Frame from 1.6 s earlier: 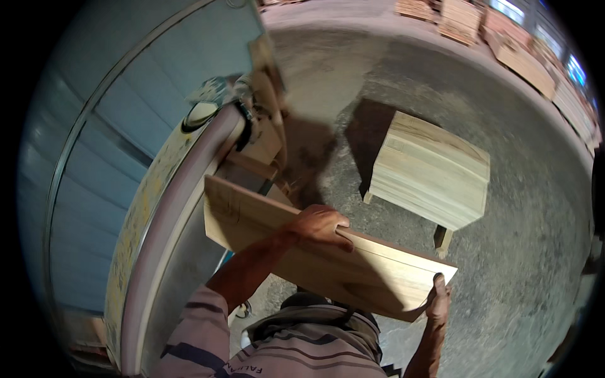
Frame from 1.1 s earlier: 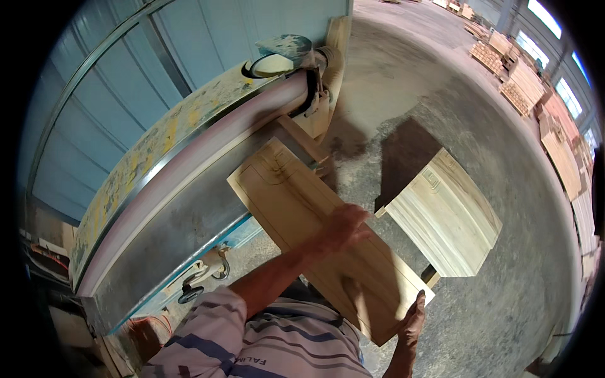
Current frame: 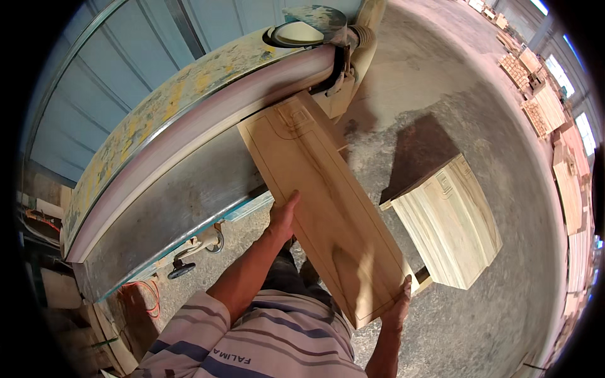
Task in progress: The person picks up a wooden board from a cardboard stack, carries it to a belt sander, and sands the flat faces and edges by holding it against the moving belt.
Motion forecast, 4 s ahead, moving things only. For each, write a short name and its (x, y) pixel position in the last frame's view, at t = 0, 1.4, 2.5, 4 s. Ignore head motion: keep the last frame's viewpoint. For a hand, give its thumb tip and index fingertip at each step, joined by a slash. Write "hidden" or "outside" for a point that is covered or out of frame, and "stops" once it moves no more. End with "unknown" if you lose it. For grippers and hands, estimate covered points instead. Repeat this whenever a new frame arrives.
left hand: (298, 193)/(297, 191) (290, 187)/(289, 185) (298, 198)/(295, 196) (288, 187)/(286, 185)
right hand: (413, 284)/(403, 272) (407, 280)/(396, 269) (414, 289)/(405, 277) (401, 279)/(394, 268)

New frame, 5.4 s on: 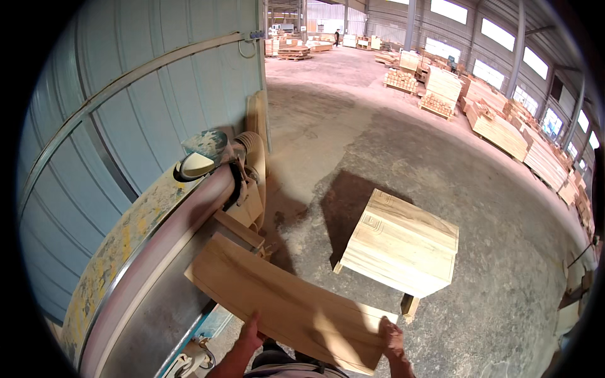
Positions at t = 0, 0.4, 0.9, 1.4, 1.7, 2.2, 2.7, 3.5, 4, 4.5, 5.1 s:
long wooden board with carved outline: (286, 307) (292, 309) (323, 280) (326, 319) (330, 320) (330, 321) (299, 279) (297, 310) (286, 302) (276, 293) (271, 292)
left hand: (253, 308)/(259, 307) (240, 298)/(245, 295) (305, 302)/(301, 289) (292, 326)/(291, 314) (300, 330)/(300, 317) (306, 331)/(306, 320) (279, 293)/(274, 282) (236, 297)/(245, 292) (249, 296)/(254, 294) (247, 290)/(252, 289) (241, 289)/(244, 287)
right hand: (389, 323)/(382, 322) (408, 330)/(398, 331) (405, 302)/(394, 295) (385, 303)/(373, 299) (400, 306)/(396, 297) (339, 328)/(346, 309) (397, 332)/(395, 333) (417, 320)/(408, 315) (396, 316)/(390, 310) (383, 313)/(374, 308) (374, 314)/(364, 308)

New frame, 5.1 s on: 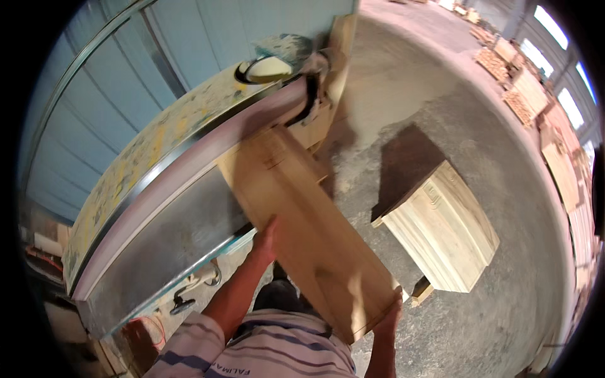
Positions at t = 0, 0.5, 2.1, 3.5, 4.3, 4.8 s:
long wooden board with carved outline: (306, 233) (307, 233) (308, 237) (318, 198) (379, 275) (394, 294)
left hand: (274, 221)/(277, 217) (269, 217)/(278, 216) (266, 213)/(278, 213) (286, 224)/(294, 211) (349, 283)/(351, 265) (335, 279)/(343, 264)
right hand: (401, 298)/(392, 285) (396, 294)/(385, 286) (391, 291)/(385, 284) (403, 297)/(389, 297) (425, 327)/(421, 317) (357, 298)/(396, 285)

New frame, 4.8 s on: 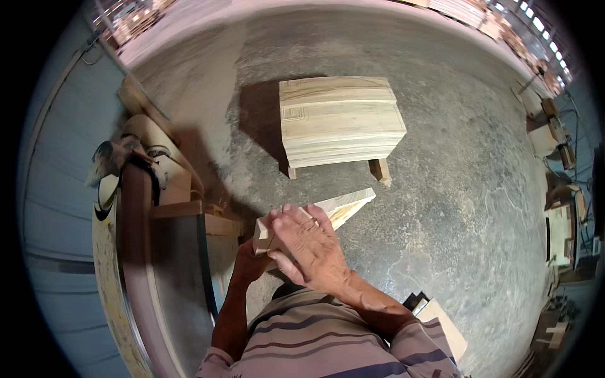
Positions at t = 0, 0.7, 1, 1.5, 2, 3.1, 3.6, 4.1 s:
long wooden board with carved outline: (320, 215) (273, 194) (282, 169) (308, 153) (352, 158) (348, 127) (351, 128) (347, 124)
left hand: (281, 253)/(274, 237) (248, 211)/(241, 198) (205, 180)/(225, 165) (207, 164)/(216, 150) (212, 112)/(214, 100) (250, 166)/(246, 173) (271, 169)/(268, 176) (267, 165)/(256, 168)
right hand: (280, 255)/(280, 220) (379, 251)/(381, 250) (376, 250)/(374, 248) (393, 244)/(379, 241) (419, 242)/(407, 237) (431, 146)/(424, 154) (426, 133)/(424, 143) (409, 141)/(414, 143)

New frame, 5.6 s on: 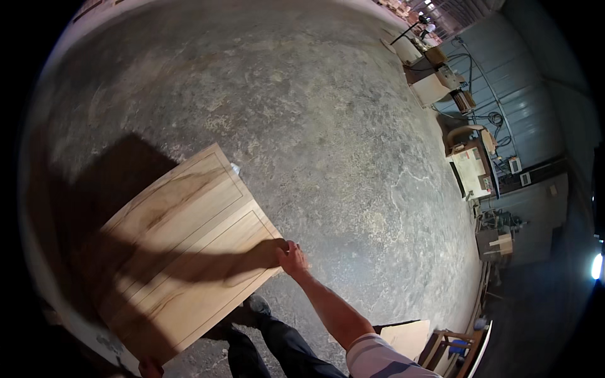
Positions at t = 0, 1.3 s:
long wooden board with carved outline: (200, 282) (226, 296)
left hand: (150, 360)/(149, 360) (198, 328)/(196, 324)
right hand: (277, 250)/(287, 244) (347, 348)/(340, 352)

